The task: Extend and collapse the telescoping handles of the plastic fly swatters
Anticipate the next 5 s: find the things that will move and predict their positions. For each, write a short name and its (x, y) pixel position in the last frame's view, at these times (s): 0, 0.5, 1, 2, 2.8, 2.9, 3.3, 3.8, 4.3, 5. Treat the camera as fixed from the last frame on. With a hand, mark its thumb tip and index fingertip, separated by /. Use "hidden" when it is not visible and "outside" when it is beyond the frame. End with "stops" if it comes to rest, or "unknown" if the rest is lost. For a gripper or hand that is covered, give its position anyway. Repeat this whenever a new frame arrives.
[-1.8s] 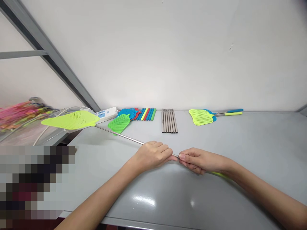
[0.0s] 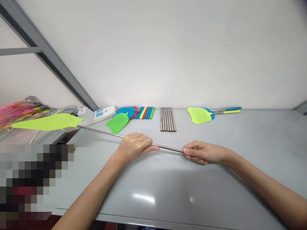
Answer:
lime-yellow telescoping fly swatter: (118, 135) (118, 135) (119, 140) (114, 136) (110, 132) (111, 133) (110, 131) (105, 132) (104, 132) (108, 130)
left hand: (158, 148)/(145, 147) (158, 148)/(146, 147) (179, 159)/(173, 157) (178, 157)/(168, 158) (170, 152)/(159, 151) (168, 151)/(158, 150) (165, 149)/(155, 148) (162, 150)/(151, 146) (158, 147)/(148, 145) (152, 143)/(141, 140)
right hand: (185, 152)/(193, 160) (188, 152)/(196, 160) (182, 156)/(191, 165) (180, 155)/(187, 166) (182, 154)/(190, 163) (183, 154)/(191, 162) (184, 154)/(193, 161) (184, 153)/(193, 162) (184, 152)/(193, 161) (187, 149)/(196, 157)

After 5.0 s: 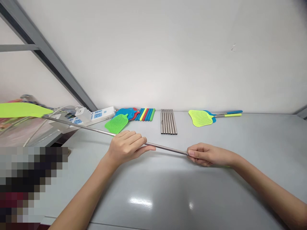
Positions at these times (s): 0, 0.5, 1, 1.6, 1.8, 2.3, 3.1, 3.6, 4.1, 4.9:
lime-yellow telescoping fly swatter: (106, 133) (106, 134) (106, 134) (106, 134) (106, 135) (107, 137) (108, 130) (105, 143) (110, 136) (113, 129)
left hand: (152, 147)/(142, 144) (152, 147)/(142, 144) (153, 147)/(142, 144) (153, 147)/(142, 145) (153, 147)/(143, 145) (155, 149)/(151, 146) (180, 162)/(181, 164) (191, 148)/(186, 165) (188, 147)/(181, 162) (167, 142)/(155, 149)
right hand: (190, 154)/(198, 162) (190, 153)/(199, 162) (191, 153)/(200, 161) (191, 152)/(200, 161) (191, 153)/(199, 161) (193, 153)/(200, 161) (193, 151)/(198, 161) (191, 159)/(187, 165) (191, 157)/(190, 165) (188, 153)/(195, 161)

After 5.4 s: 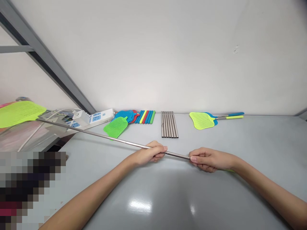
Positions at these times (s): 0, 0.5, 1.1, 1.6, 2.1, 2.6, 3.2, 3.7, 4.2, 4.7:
lime-yellow telescoping fly swatter: (108, 137) (105, 139) (105, 137) (104, 136) (100, 141) (93, 146) (98, 145) (102, 143) (99, 147) (100, 147)
left hand: (167, 148)/(155, 156) (167, 149)/(155, 156) (162, 145)/(150, 152) (166, 145)/(154, 157) (177, 148)/(170, 165) (190, 158)/(186, 176) (186, 157)/(181, 171) (182, 153)/(175, 166) (183, 155)/(181, 171) (183, 155)/(180, 171)
right hand: (192, 160)/(201, 166) (194, 159)/(202, 166) (197, 157)/(204, 164) (200, 154)/(200, 166) (196, 162)/(194, 169) (190, 167)/(187, 176) (188, 165)/(192, 173) (194, 163)/(196, 171) stops

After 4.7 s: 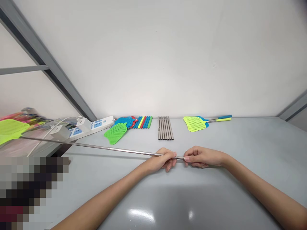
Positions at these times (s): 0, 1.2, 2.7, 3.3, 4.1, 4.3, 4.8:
lime-yellow telescoping fly swatter: (104, 148) (115, 148) (147, 146) (157, 154) (185, 155) (186, 157) (190, 154)
left hand: (177, 153)/(175, 168) (167, 144)/(163, 161) (160, 141)/(166, 154) (170, 148)/(172, 163) (170, 146)/(167, 163) (173, 151)/(166, 164) (161, 142)/(157, 154)
right hand: (187, 159)/(189, 167) (196, 155)/(194, 163) (201, 155)/(197, 158) (197, 158)/(197, 165) (199, 159)/(196, 163) (190, 158)/(188, 163) (193, 154)/(190, 161)

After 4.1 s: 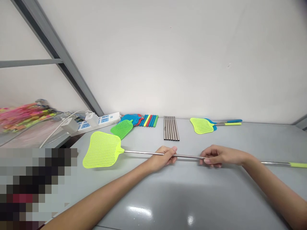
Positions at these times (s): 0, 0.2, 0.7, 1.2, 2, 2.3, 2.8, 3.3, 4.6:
lime-yellow telescoping fly swatter: (192, 157) (193, 159) (198, 157) (212, 164) (213, 172) (209, 171) (203, 168) (204, 156) (205, 158)
left hand: (177, 147)/(173, 164) (180, 152)/(172, 165) (168, 142)/(163, 154) (171, 145)/(174, 161) (183, 161)/(182, 178) (184, 164)/(183, 180) (182, 161)/(175, 175) (168, 144)/(171, 159) (173, 150)/(175, 167)
right hand: (207, 163)/(203, 167) (198, 161)/(194, 166) (202, 157)/(197, 165) (199, 164)/(194, 169) (199, 170)/(206, 181) (194, 171)/(203, 181) (182, 167)/(192, 173) (184, 152)/(186, 163) (185, 156)/(186, 165)

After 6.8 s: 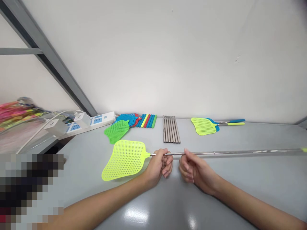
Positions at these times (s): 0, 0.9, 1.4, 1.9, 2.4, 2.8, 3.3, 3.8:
lime-yellow telescoping fly swatter: (209, 153) (215, 165) (216, 165) (217, 165) (220, 167) (220, 164) (220, 166) (220, 170)
left hand: (168, 150)/(167, 165) (179, 161)/(173, 180) (169, 149)/(170, 169) (168, 151)/(171, 167) (175, 159)/(171, 176) (174, 154)/(172, 174) (167, 149)/(172, 156) (163, 147)/(172, 152)
right hand: (186, 148)/(189, 168) (185, 159)/(192, 184) (185, 154)/(189, 176) (188, 154)/(192, 175) (186, 157)/(189, 183) (183, 155)/(184, 178) (187, 150)/(187, 170) (187, 152)/(187, 175)

